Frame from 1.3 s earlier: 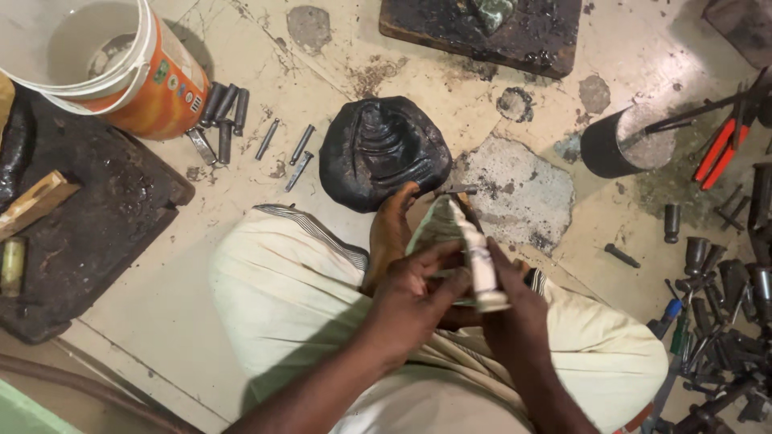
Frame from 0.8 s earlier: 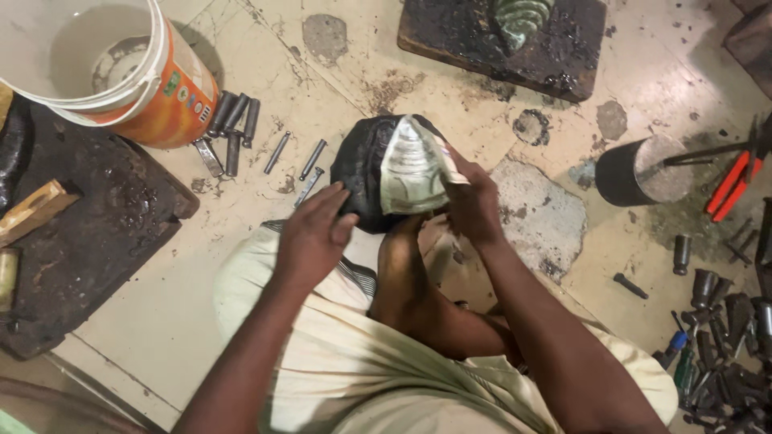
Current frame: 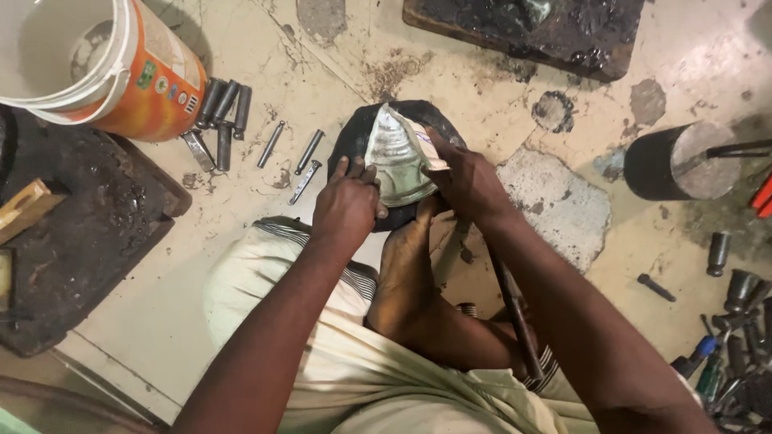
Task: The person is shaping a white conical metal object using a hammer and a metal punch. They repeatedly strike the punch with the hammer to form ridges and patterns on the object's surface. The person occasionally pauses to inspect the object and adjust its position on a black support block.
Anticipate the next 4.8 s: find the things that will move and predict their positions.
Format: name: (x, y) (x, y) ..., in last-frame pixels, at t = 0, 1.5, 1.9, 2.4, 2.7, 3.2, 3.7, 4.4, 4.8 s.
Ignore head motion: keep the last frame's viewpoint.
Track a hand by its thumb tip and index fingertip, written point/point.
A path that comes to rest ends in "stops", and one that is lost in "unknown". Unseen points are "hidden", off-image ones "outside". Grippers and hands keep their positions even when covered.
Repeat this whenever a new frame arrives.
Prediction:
white conical metal piece: (401, 157) (421, 170) stops
wooden-handled hammer: (511, 301) (523, 294) (509, 299) (523, 292) (547, 237) (457, 216) (462, 204) (448, 224) (508, 197)
steel punch: (309, 152) (309, 152) (312, 149) (300, 116) (372, 139) (385, 159) (392, 161) (395, 164) (399, 161)
left hand: (378, 203)/(375, 190) (276, 147)/(262, 129) (292, 155)/(291, 147) (316, 120)/(308, 124) (382, 149)/(390, 140) (390, 160)/(396, 157) (378, 166)/(398, 150) (392, 163)/(400, 150) (384, 169)/(394, 153)
right hand: (430, 169)/(430, 126) (517, 298)/(524, 268) (500, 287)/(496, 259) (503, 293)/(500, 267) (514, 272)/(513, 244) (456, 281)/(470, 226) (461, 273)/(482, 231) (452, 292)/(459, 242) (483, 272)/(509, 229)

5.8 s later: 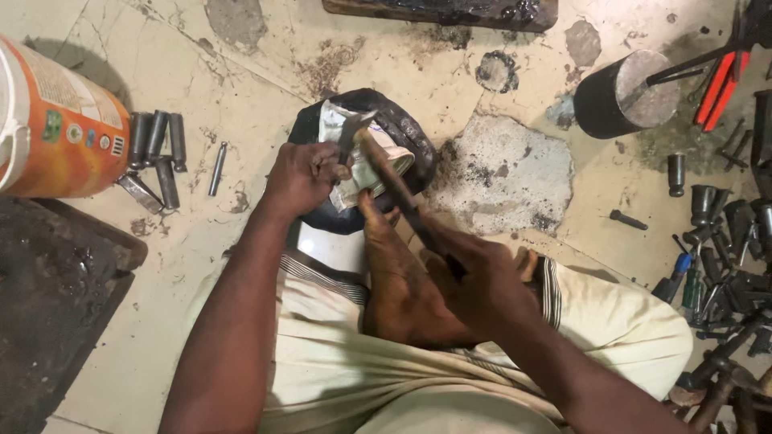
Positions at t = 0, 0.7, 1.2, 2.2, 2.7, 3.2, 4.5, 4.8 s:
wooden-handled hammer: (398, 190) (447, 143) (427, 171) (446, 160) (476, 147) (421, 182) (412, 192) (423, 184)
right hand: (430, 269)/(425, 220) (454, 236)/(469, 187) (442, 247)/(443, 207) (453, 242)/(456, 213) (480, 246)/(491, 201) (446, 260)/(445, 212) (438, 269)/(436, 224) (443, 262)/(444, 220)

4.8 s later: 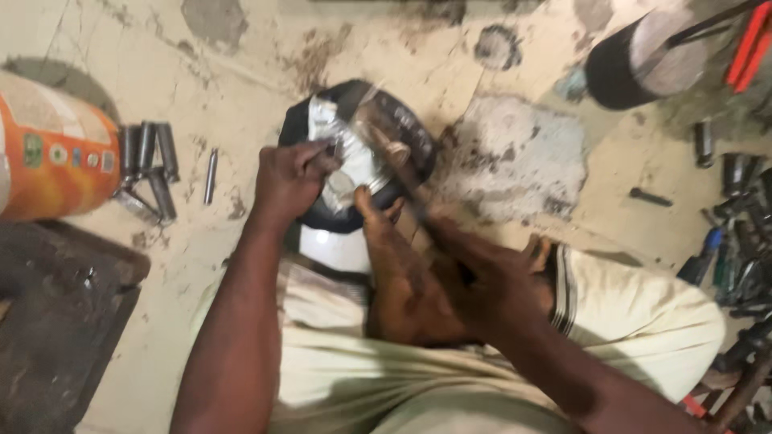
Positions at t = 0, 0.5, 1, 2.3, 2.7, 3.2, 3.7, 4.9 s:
wooden-handled hammer: (408, 183) (418, 172) (453, 142) (395, 202) (400, 188) (396, 200) (438, 175) (467, 168)
right hand: (435, 262)/(431, 220) (455, 272)/(462, 220) (462, 242)/(476, 197) (427, 279)/(424, 229) (434, 273)/(429, 224) (431, 279)/(422, 230) (445, 262)/(458, 222) (463, 263)/(484, 223)

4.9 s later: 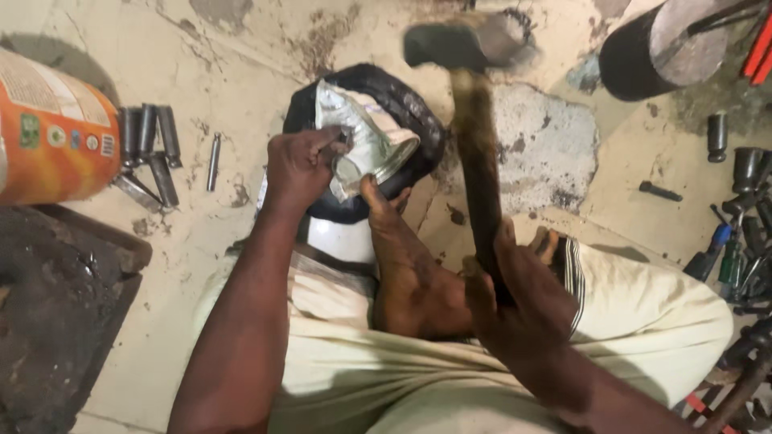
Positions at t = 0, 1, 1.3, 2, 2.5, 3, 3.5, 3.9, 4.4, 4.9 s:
white conical metal piece: (363, 137) (363, 137) (363, 137) (363, 137) (363, 137) (363, 137) (378, 143) (360, 346) outside outside
wooden-handled hammer: (478, 157) (450, 160) (441, 149) (398, 184) (399, 184) (506, 242) (549, 274) (618, 324) outside outside
steel punch: (341, 137) (340, 133) (341, 133) (344, 140) (347, 135) (341, 113) (335, 90) (200, 304) outside outside
left hand: (333, 144)/(337, 132) (336, 141)/(337, 125) (335, 138)/(340, 126) (341, 137)/(339, 130) (347, 138)/(339, 137) (281, 109)/(277, 99) (358, 104)/(321, 71) (258, 302)/(261, 214) outside/(296, 405) outside/(301, 379)
right hand: (471, 254)/(494, 214) (453, 244)/(466, 210) (453, 243)/(465, 203) (426, 255)/(420, 208) (434, 260)/(424, 216) (520, 266)/(507, 238) (409, 176)/(418, 130) (420, 204)/(405, 170) outside outside

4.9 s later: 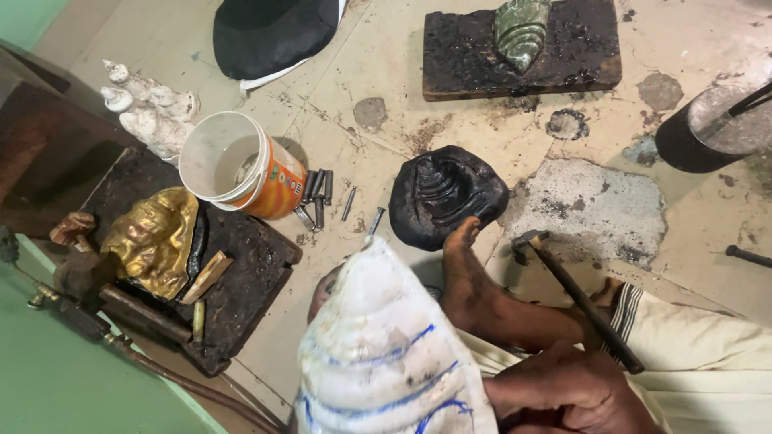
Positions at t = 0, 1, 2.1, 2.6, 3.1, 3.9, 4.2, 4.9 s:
white conical metal piece: (388, 356) (424, 351) hidden hidden hidden (523, 235) (563, 273) (443, 325)
steel punch: (320, 311) (355, 307) hidden hidden hidden (318, 278) hidden hidden
left hand: (340, 332)/(359, 291) (379, 308)/(387, 277) (533, 312)/(546, 299) unknown
right hand: outside/(468, 387) (513, 380)/(486, 347) (522, 368)/(508, 334) outside/(645, 423) outside (553, 262)/(554, 264) (569, 287)/(578, 275) (496, 330)/(498, 311)

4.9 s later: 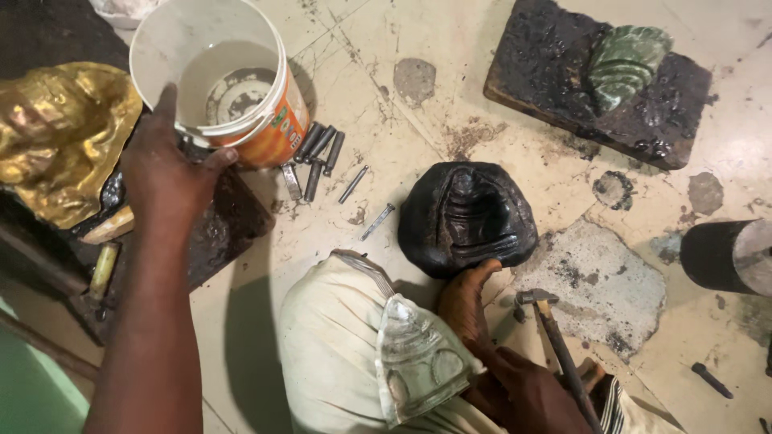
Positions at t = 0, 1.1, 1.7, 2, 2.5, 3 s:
white conical metal piece: (422, 359) (475, 246) (438, 209) (371, 195) (456, 243) (483, 216)
left hand: (230, 153)/(163, 87) (460, 230)/(440, 230) (414, 210)/(408, 213) (359, 211)/(359, 204) (431, 228)/(437, 239) (415, 193)/(406, 180)
right hand: (479, 381)/(481, 358) (262, 110)/(230, 69) (225, 15)/outside (509, 178)/(505, 157) (515, 278)/(537, 224) (514, 227)/(516, 204)

